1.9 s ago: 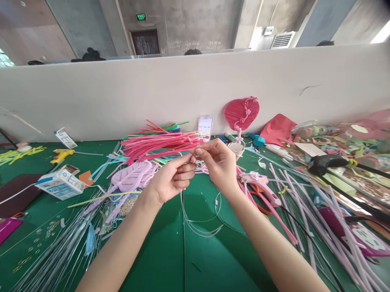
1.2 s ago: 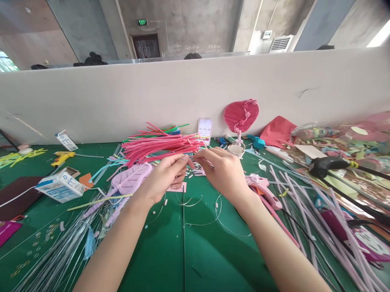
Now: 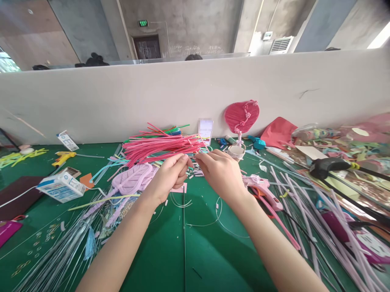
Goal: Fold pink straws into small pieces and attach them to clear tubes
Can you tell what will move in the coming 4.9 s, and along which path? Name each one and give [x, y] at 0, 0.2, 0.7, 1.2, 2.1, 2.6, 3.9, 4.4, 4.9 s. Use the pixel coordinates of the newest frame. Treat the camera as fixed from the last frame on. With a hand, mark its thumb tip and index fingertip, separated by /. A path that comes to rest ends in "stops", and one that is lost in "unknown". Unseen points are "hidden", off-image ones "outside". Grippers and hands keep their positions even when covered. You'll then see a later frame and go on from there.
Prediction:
left hand: [190, 154]/[190, 166] [189, 155]/[189, 166] [182, 150]/[182, 161] [187, 153]/[185, 165] [184, 154]/[181, 167] [186, 154]/[182, 165] [196, 159]/[190, 170] [195, 164]/[192, 171] [194, 162]/[191, 169]

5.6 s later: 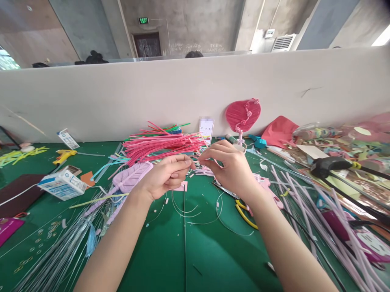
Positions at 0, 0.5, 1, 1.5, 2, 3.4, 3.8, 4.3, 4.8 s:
bunch of thin clear tubes: [194, 160] [194, 160] [195, 160] [149, 146] [165, 160] [167, 158] stops
left hand: [192, 161]/[193, 168] [189, 159]/[190, 165] [189, 160]/[190, 167] [145, 140]/[146, 136] [159, 149]/[157, 144] [162, 150]/[159, 145] stops
right hand: [204, 159]/[199, 165] [204, 160]/[199, 163] [204, 161]/[199, 164] [216, 139]/[199, 142] [177, 174]/[168, 176] [198, 156]/[181, 158] [197, 160]/[178, 158] [197, 161]/[177, 157] [194, 161]/[175, 152]

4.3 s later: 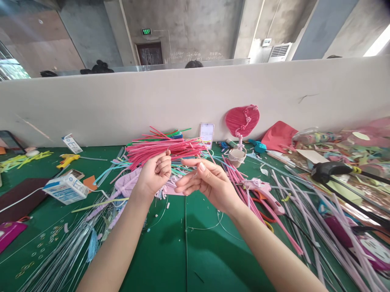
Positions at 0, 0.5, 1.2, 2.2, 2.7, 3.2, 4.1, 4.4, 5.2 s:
left hand: [165, 155]/[164, 150] [165, 154]/[164, 150] [165, 154]/[165, 150] [165, 155]/[164, 150] [164, 155]/[164, 150] [164, 155]/[164, 150] [166, 153]/[168, 151] [163, 150]/[165, 149] [163, 144]/[162, 147]
right hand: [198, 165]/[180, 162] [196, 166]/[177, 157] [197, 166]/[180, 157] [189, 171]/[173, 161] [185, 174]/[172, 166] [182, 178]/[168, 168] [174, 188]/[170, 179] [176, 187]/[173, 179] [177, 188]/[169, 183]

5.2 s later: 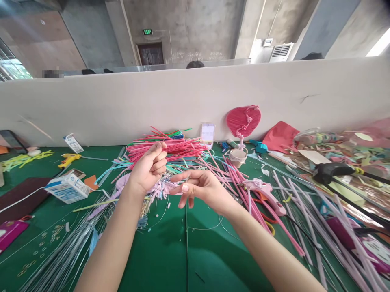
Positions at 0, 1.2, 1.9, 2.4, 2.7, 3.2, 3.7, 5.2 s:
bunch of thin clear tubes: [165, 164] [162, 161] [161, 161] [161, 161] [162, 161] [160, 160] [158, 159] [157, 158]
right hand: [179, 188]/[171, 182] [176, 219]/[170, 201] [178, 212]/[170, 193] [178, 218]/[165, 194] [175, 205]/[165, 189] [175, 202]/[169, 189] [176, 196]/[170, 188] [175, 188]/[164, 195]

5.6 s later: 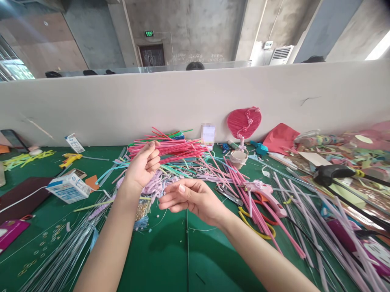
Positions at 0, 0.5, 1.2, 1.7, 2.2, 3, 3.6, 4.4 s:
bunch of thin clear tubes: [158, 159] [158, 159] [160, 159] [179, 156] [186, 155] [188, 149] [193, 159] [197, 157]
left hand: [157, 142]/[157, 145] [157, 142]/[157, 145] [160, 144]/[161, 147] [165, 151]/[164, 157] [170, 150]/[168, 156] [162, 139]/[166, 149] [171, 147]/[176, 160] [182, 148]/[181, 162]
right hand: [178, 187]/[167, 193] [178, 181]/[171, 193] [176, 186]/[170, 188] [197, 160]/[195, 167] [208, 153]/[203, 159] [221, 144]/[211, 145] [225, 151]/[214, 177] [218, 149]/[221, 177]

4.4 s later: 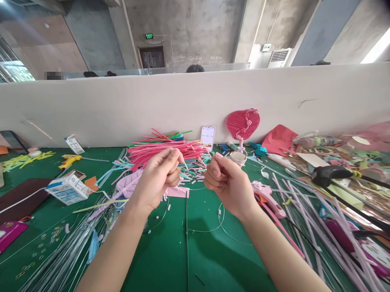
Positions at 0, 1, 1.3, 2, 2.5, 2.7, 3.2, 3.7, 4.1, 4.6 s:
bunch of thin clear tubes: [196, 158] [196, 157] [195, 157] [192, 167] [199, 152] [202, 156] [185, 156] [184, 161] [192, 161] [189, 158]
left hand: [182, 149]/[181, 163] [182, 154]/[180, 169] [182, 154]/[179, 169] [186, 167]/[179, 182] [172, 143]/[185, 144] [190, 155]/[198, 157] [181, 149]/[185, 151] [185, 152]/[187, 155] [181, 149]/[186, 153] [178, 149]/[179, 150]
right hand: [217, 150]/[220, 178] [214, 150]/[221, 178] [210, 152]/[218, 180] [199, 160]/[210, 185] [229, 140]/[228, 168] [243, 135]/[238, 164] [216, 149]/[201, 145] [190, 174]/[179, 172] [206, 155]/[202, 160] [202, 160]/[200, 159]

